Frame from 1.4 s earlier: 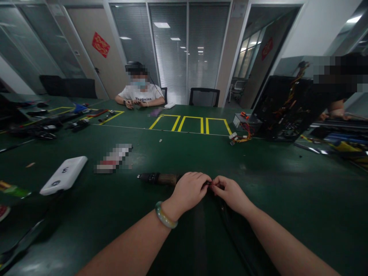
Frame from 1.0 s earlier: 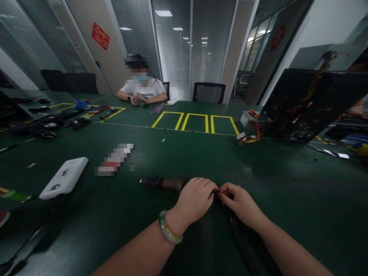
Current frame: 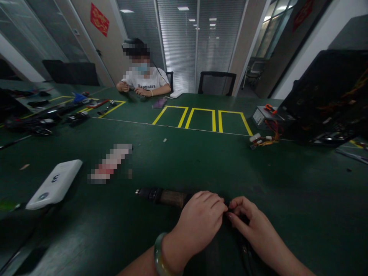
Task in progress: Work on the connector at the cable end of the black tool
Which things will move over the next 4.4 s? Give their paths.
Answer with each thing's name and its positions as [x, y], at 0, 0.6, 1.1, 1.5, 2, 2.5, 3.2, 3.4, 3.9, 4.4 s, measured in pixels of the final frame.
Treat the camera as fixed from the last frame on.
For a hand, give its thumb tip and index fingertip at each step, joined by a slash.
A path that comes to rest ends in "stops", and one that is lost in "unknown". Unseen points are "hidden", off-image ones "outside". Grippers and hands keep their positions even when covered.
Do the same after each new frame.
right hand: [230, 214]/[230, 209] [230, 213]/[230, 209] [230, 214]/[230, 210] [230, 214]/[230, 209] [230, 213]/[230, 211] [230, 215]/[230, 211] [230, 216]/[230, 220] stops

